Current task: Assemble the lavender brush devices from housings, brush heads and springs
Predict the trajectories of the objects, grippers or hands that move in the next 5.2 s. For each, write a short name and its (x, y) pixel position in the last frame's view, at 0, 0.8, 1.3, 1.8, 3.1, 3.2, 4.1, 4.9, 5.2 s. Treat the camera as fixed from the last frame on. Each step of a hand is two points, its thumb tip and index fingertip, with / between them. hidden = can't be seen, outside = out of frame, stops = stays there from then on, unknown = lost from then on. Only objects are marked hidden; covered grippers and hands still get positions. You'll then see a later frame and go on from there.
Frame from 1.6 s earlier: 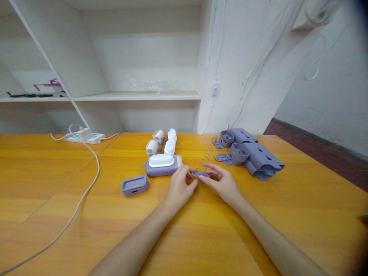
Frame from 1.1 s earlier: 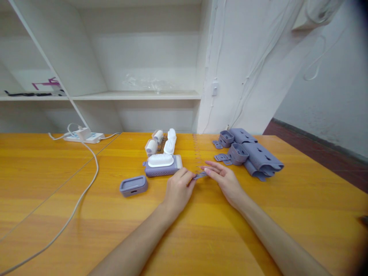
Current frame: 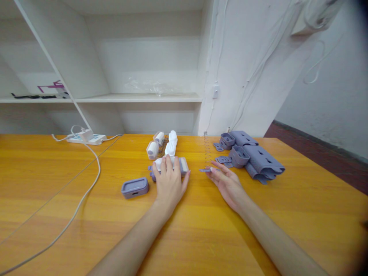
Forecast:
metal spring with lavender end plate: (206, 157) (206, 157) (211, 156) (213, 157) (213, 157) (214, 158) (211, 179) (217, 175) (216, 166)
lavender housing with white brush head: (170, 167) (187, 169) (199, 174) (201, 172) (199, 159) stops
lavender end cap: (135, 188) (135, 188) (135, 188) (135, 188) (135, 188) (135, 188) (178, 190) (180, 191) (186, 193)
left hand: (187, 171)/(178, 158) (195, 176)/(188, 164) (200, 192)/(200, 166) (201, 189)/(202, 169) (195, 186)/(192, 179) (191, 185)/(188, 177) (192, 170)/(189, 180) (189, 170)/(190, 178) (193, 170)/(196, 178)
right hand: (213, 169)/(213, 162) (213, 169)/(214, 162) (216, 168)/(217, 162) (217, 168)/(219, 161) (221, 166)/(219, 163) (223, 166)/(220, 162) (222, 169)/(218, 164) (234, 163)/(221, 162) (218, 168)/(205, 167)

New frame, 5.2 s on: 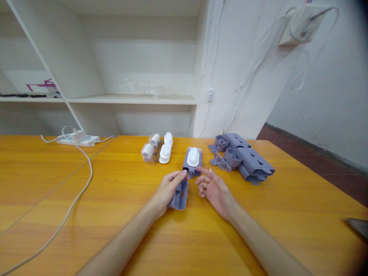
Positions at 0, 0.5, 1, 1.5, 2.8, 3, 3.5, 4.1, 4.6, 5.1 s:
metal spring with lavender end plate: (209, 168) (222, 179) (219, 184) (214, 189) (186, 156) (201, 154) (208, 155) (206, 154) (204, 156) (202, 158)
lavender housing with white brush head: (193, 160) (193, 160) (193, 160) (193, 160) (193, 160) (193, 160) (194, 163) (196, 177) stops
lavender end cap: (179, 195) (181, 185) (185, 185) (185, 187) (199, 179) (210, 175) (222, 173) (225, 175) (222, 175) (221, 175)
left hand: (187, 172)/(190, 180) (177, 170)/(177, 167) (180, 173)/(181, 166) (186, 178)/(183, 171) (192, 185)/(190, 175) (191, 190)/(192, 175) (191, 195)/(196, 178) (193, 199)/(198, 175) (194, 197)/(200, 182) (192, 196)/(200, 178)
right hand: (211, 170)/(199, 169) (198, 179)/(195, 179) (192, 183)/(190, 182) (188, 187)/(187, 192) (203, 176)/(198, 174) (218, 168)/(212, 168) (230, 164)/(223, 165) (232, 164)/(224, 165) (228, 165)/(222, 165) (227, 165)/(221, 164)

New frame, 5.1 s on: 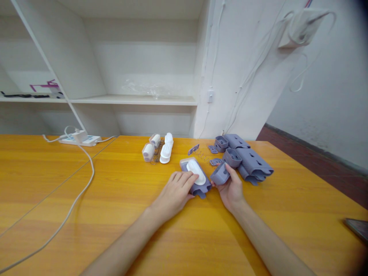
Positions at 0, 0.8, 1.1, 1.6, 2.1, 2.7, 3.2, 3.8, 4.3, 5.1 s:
metal spring with lavender end plate: (202, 158) (198, 161) (199, 160) (199, 159) (201, 158) (205, 162) (199, 170) (200, 175) (200, 176) (199, 180)
lavender housing with white brush head: (195, 176) (193, 177) (192, 177) (188, 178) (180, 183) (168, 174) (169, 174) (171, 177) (171, 176) (174, 179)
lavender end cap: (221, 174) (219, 175) (220, 176) (219, 174) (222, 175) (229, 173) (224, 175) (222, 177) (224, 178) (218, 180)
left hand: (192, 195)/(200, 177) (193, 197)/(198, 177) (194, 198)/(195, 183) (196, 202)/(193, 179) (195, 204)/(182, 178) (180, 183)/(168, 167) (181, 184)/(169, 168) (183, 190)/(172, 172) (183, 189)/(172, 171) (186, 194)/(174, 175)
right hand: (227, 165)/(220, 164) (225, 165)/(218, 165) (225, 165)/(218, 165) (225, 165)/(218, 164) (228, 165)/(223, 167) (235, 163)/(228, 162) (228, 165)/(221, 162) (224, 167)/(217, 162) (225, 166)/(218, 162) (218, 168)/(212, 165)

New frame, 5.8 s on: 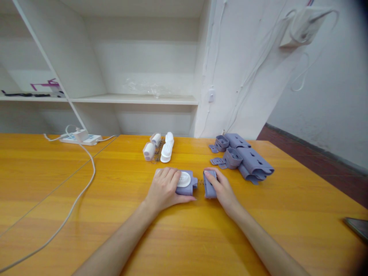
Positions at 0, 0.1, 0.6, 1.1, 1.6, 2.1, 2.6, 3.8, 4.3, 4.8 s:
lavender housing with white brush head: (179, 182) (179, 182) (183, 184) (183, 183) (184, 183) (185, 184) (185, 184) (194, 171) (201, 162) (197, 165)
lavender end cap: (210, 184) (209, 185) (205, 187) (208, 184) (206, 185) (208, 185) (205, 185) (217, 183) (206, 176) (200, 179)
left hand: (193, 199)/(182, 177) (192, 198)/(181, 177) (195, 202)/(184, 178) (196, 200)/(185, 176) (197, 202)/(187, 177) (198, 200)/(188, 178) (201, 202)/(189, 179) (190, 185)/(176, 160) (194, 192)/(186, 165) (190, 187)/(188, 182)
right hand: (207, 172)/(204, 171) (206, 173)/(204, 172) (201, 176)/(199, 175) (204, 172)/(203, 174) (198, 178)/(202, 174) (199, 177)/(204, 174) (197, 173)/(201, 174) (213, 170)/(211, 170) (210, 169)/(212, 161) (197, 177)/(204, 162)

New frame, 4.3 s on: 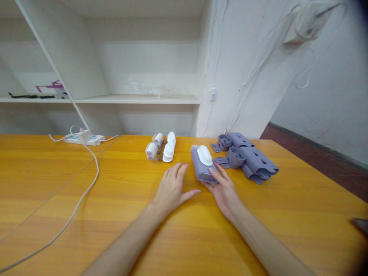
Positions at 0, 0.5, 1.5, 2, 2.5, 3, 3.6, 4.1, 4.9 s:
lavender housing with white brush head: (204, 162) (200, 164) (191, 148) (187, 144) stops
lavender end cap: (209, 176) (202, 179) (191, 157) (187, 152) stops
lavender slotted housing: (260, 161) (260, 161) (260, 161) (260, 161) (260, 161) (260, 161) (259, 158) (259, 161) (197, 176)
left hand: (197, 192)/(188, 165) (193, 187)/(191, 182) (191, 184)/(190, 181) (192, 185)/(189, 182) (191, 184)/(189, 182) (188, 181)/(187, 184) (189, 181)/(185, 185) (190, 181)/(188, 180) (187, 177)/(185, 168)
right hand: (213, 169)/(215, 161) (199, 177)/(207, 162) (191, 156)/(197, 154) (186, 150)/(194, 147) (192, 155)/(197, 151) (208, 180)/(205, 175) (242, 166)/(250, 156) (251, 165)/(263, 159) (204, 188)/(200, 173)

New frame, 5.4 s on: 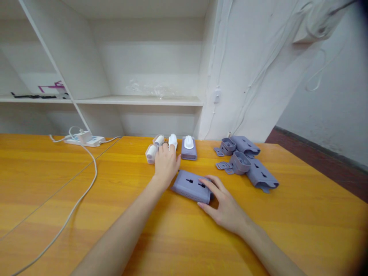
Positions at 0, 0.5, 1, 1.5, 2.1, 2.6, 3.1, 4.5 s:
lavender slotted housing: (193, 187) (194, 186) (193, 191) (196, 194) (195, 195) (194, 195) (195, 196) (202, 193)
white oval brush head: (170, 153) (170, 152) (193, 176) (197, 182) (196, 182) (194, 181) (194, 184) (200, 183)
left hand: (179, 155)/(174, 150) (173, 152)/(171, 147) (189, 176)/(185, 171) (193, 183)/(194, 172) (191, 183)/(193, 174) (188, 182)/(190, 173) (193, 191)/(192, 173) (202, 197)/(195, 174)
right hand: (203, 202)/(200, 181) (204, 202)/(201, 180) (206, 201)/(208, 170) (205, 202)/(204, 176) (203, 203)/(200, 176) (201, 203)/(199, 174) (202, 203)/(200, 175) (201, 197)/(212, 171)

